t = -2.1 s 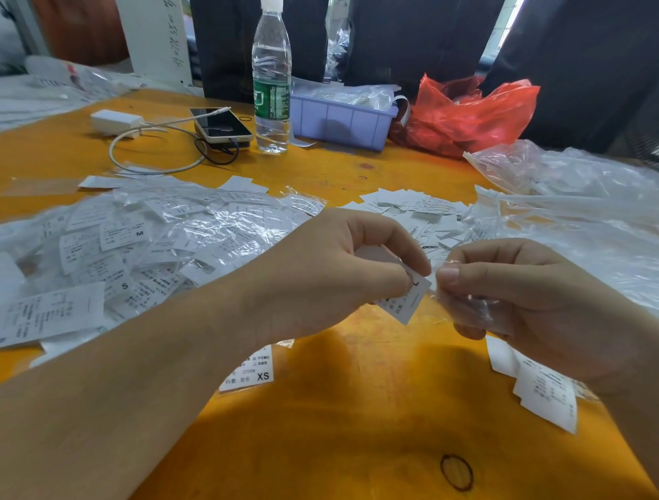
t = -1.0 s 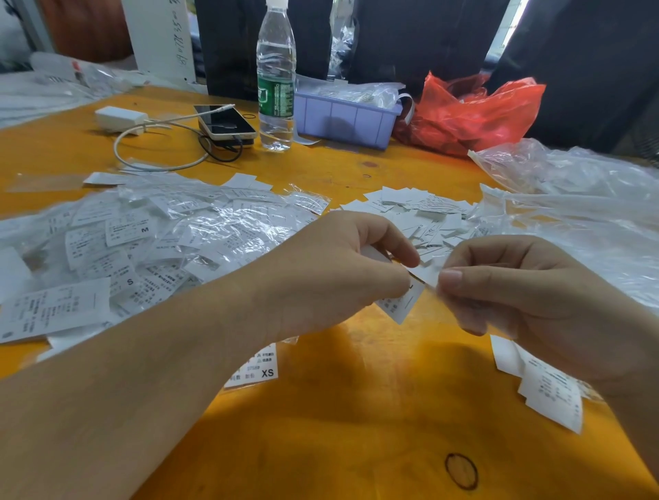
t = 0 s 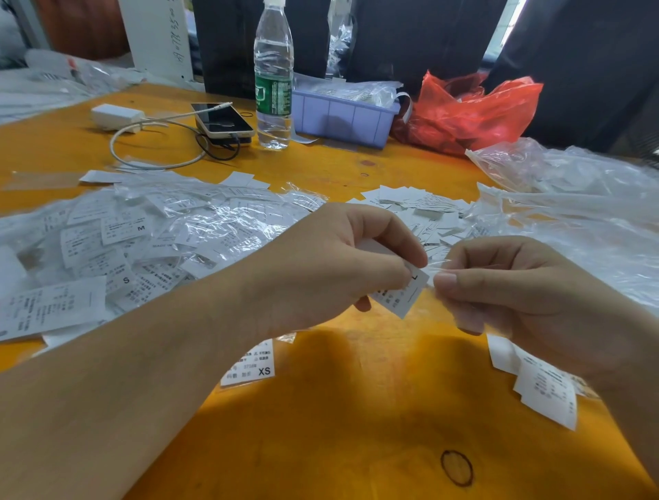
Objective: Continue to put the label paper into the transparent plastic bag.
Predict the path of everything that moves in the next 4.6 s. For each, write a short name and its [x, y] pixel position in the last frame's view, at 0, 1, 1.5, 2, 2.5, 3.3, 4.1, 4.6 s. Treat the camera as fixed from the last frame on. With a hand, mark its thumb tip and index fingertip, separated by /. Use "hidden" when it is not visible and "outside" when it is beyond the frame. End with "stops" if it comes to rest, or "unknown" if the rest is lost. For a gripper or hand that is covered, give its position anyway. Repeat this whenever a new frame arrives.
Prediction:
white paper label marked L: [396, 282] [402, 272] [422, 269] [415, 270] [416, 273] [432, 239] [455, 238] [458, 238]
small transparent plastic bag: [466, 306] [454, 307] [463, 302] [442, 293] [437, 290] [439, 288] [432, 286] [420, 295]
left hand: [407, 279]/[434, 276] [423, 273]/[426, 258] [409, 244]/[404, 263] [404, 247]/[402, 267] [401, 258]/[403, 275] [435, 290]/[425, 297] [425, 264]/[415, 274] [425, 264]/[418, 273]
right hand: [445, 291]/[451, 310] [436, 294]/[434, 308] [439, 286]/[433, 303] [438, 302]/[411, 281] [436, 301]/[410, 268] [449, 265]/[418, 265] [464, 269]/[422, 254] [470, 268]/[425, 252]

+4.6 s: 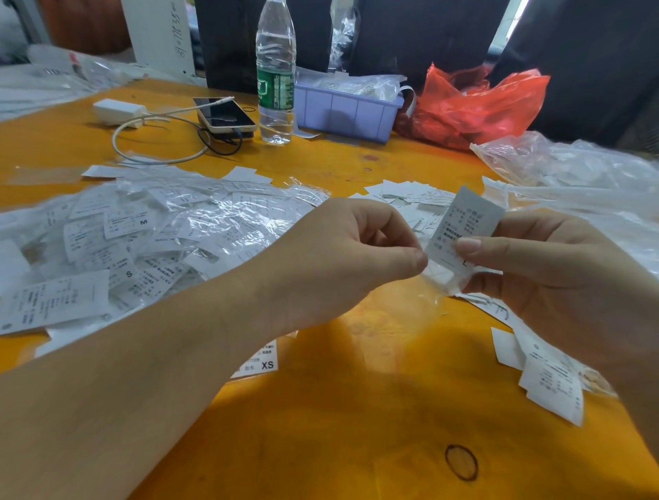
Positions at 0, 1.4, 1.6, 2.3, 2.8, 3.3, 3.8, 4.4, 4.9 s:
white paper label marked L: [464, 231] [460, 263] [455, 260] [455, 256] [446, 268] [474, 255] [481, 250] [469, 254] [460, 256]
small transparent plastic bag: [424, 289] [412, 294] [407, 293] [404, 288] [392, 305] [409, 260] [416, 265] [421, 270] [415, 271]
left hand: [430, 257]/[422, 267] [432, 257]/[422, 272] [424, 251]/[423, 252] [415, 243]/[416, 249] [424, 263]/[422, 253] [441, 283]/[423, 249] [420, 304]/[414, 298] [426, 248]/[422, 261] [429, 258]/[407, 262]
right hand: [476, 261]/[430, 245] [488, 268]/[453, 261] [468, 281]/[449, 270] [483, 279]/[457, 271] [439, 306]/[449, 286] [464, 277]/[442, 266] [468, 272]/[450, 259] [460, 269]/[432, 260] [447, 256]/[424, 253]

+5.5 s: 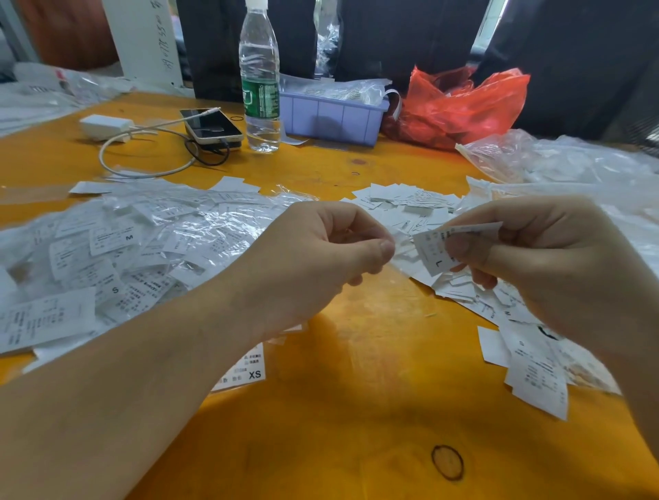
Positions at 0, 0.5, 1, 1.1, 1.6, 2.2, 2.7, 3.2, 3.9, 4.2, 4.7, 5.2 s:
white paper label marked L: [453, 245] [442, 265] [429, 262] [427, 264] [420, 264] [386, 280] [324, 240] hidden hidden hidden hidden hidden
small transparent plastic bag: [389, 273] [401, 283] [397, 280] [398, 279] [406, 269] [386, 278] [327, 238] hidden hidden hidden hidden hidden
left hand: [394, 246]/[398, 251] [413, 260]/[407, 278] [419, 275]/[410, 283] [418, 271]/[408, 280] [408, 265]/[403, 276] [421, 260]/[405, 276] [339, 210]/[350, 207] [310, 230]/[319, 210] [368, 289]/[378, 286] [370, 285]/[384, 288] [378, 292]/[389, 300] [378, 288]/[382, 291]
right hand: [450, 240]/[426, 229] [442, 268]/[419, 262] [431, 262]/[406, 265] [427, 267]/[404, 268] [443, 250]/[425, 268] [413, 261]/[406, 274] [447, 237]/[440, 242] [425, 288]/[408, 291] [426, 263]/[427, 239] [432, 255]/[416, 232] [419, 264]/[427, 233] [435, 264]/[425, 238]

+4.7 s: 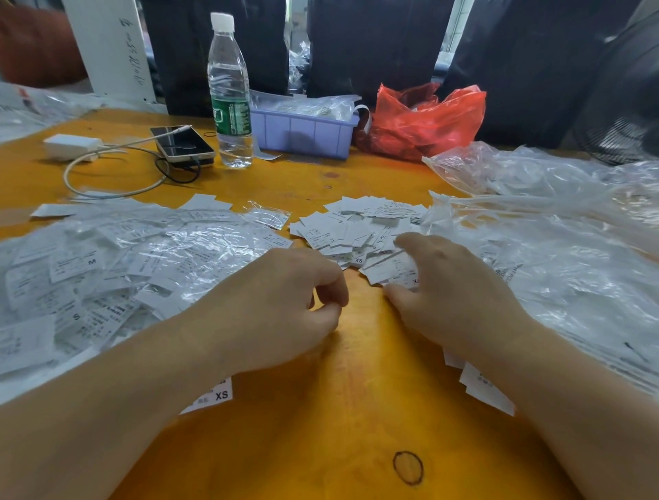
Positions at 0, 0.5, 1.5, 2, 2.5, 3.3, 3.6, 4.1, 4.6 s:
white paper label marked XL: hidden [411, 274] [373, 292] [320, 328] [350, 331] [358, 300] [357, 302] [355, 297] [357, 307]
small transparent plastic bag: hidden hidden hidden hidden hidden [394, 268] [386, 274] [394, 282] [384, 279]
left hand: [343, 305]/[353, 312] [343, 301]/[346, 303] [363, 270]/[373, 263] [326, 276]/[331, 292] [350, 289]/[367, 308] [372, 237]/[380, 297] [382, 274]/[368, 291] [383, 270]/[366, 289] [375, 271]/[374, 299]
right hand: [385, 275]/[392, 245] [399, 275]/[389, 250] [372, 305]/[353, 257] unknown

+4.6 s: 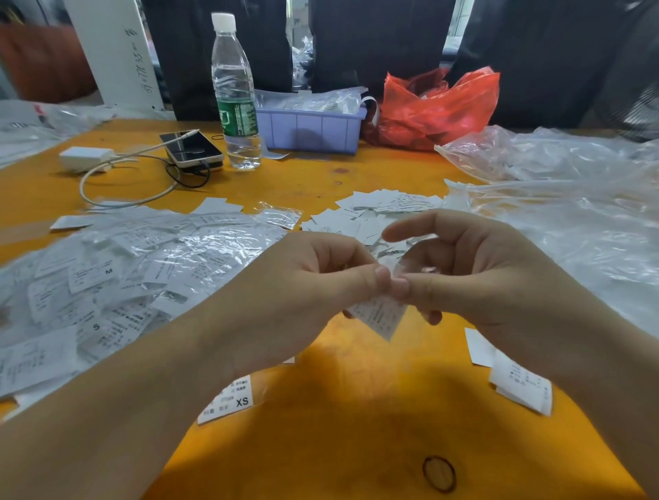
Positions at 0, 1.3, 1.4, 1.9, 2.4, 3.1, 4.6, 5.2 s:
white paper label marked XL: [377, 307] [355, 255] [346, 237] [348, 220] [340, 220] [344, 226] [366, 272] [350, 237]
small transparent plastic bag: [404, 276] [397, 265] [402, 264] [404, 272] [407, 268] [415, 260] [413, 265] [410, 250]
left hand: [394, 268]/[394, 298] [382, 241]/[375, 252] [354, 235]/[362, 234] [353, 230]/[358, 215] [349, 224]/[347, 189] [354, 234]/[355, 203] [389, 279]/[394, 263] [357, 231]/[365, 232]
right hand: [386, 299]/[376, 244] [393, 281]/[396, 286] [412, 269]/[405, 280] [406, 278]/[402, 286] [409, 271]/[411, 280] [415, 265]/[399, 235] [408, 264]/[400, 237] [413, 257]/[403, 228]

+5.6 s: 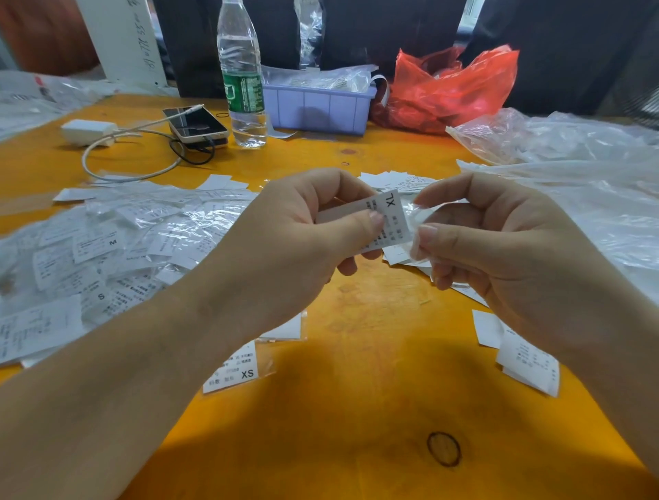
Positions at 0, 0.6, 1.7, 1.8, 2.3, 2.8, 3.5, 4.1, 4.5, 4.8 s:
white paper label marked XL: [368, 224] [362, 231] [364, 244] [359, 241] [353, 218] [357, 217] [370, 228] [375, 246] [372, 258] [371, 263]
small transparent plastic bag: [422, 232] [419, 234] [409, 250] [408, 247] [419, 225] [430, 220] [421, 233] [421, 231] [413, 246] [412, 267]
left hand: [380, 219]/[389, 218] [384, 222]/[390, 208] [381, 235]/[382, 254] [376, 228]/[379, 245] [371, 212]/[372, 184] [370, 211]/[368, 181] [387, 230]/[388, 196] [395, 250]/[399, 203] [406, 270]/[401, 211] [386, 277]/[406, 213]
right hand: [405, 246]/[411, 208] [411, 246]/[408, 212] [394, 263]/[392, 223] [394, 266]/[393, 222] [422, 230]/[415, 204] [435, 217]/[427, 192] [420, 235]/[411, 208] [418, 236]/[415, 206] [412, 261]/[397, 224] [406, 278]/[378, 252]

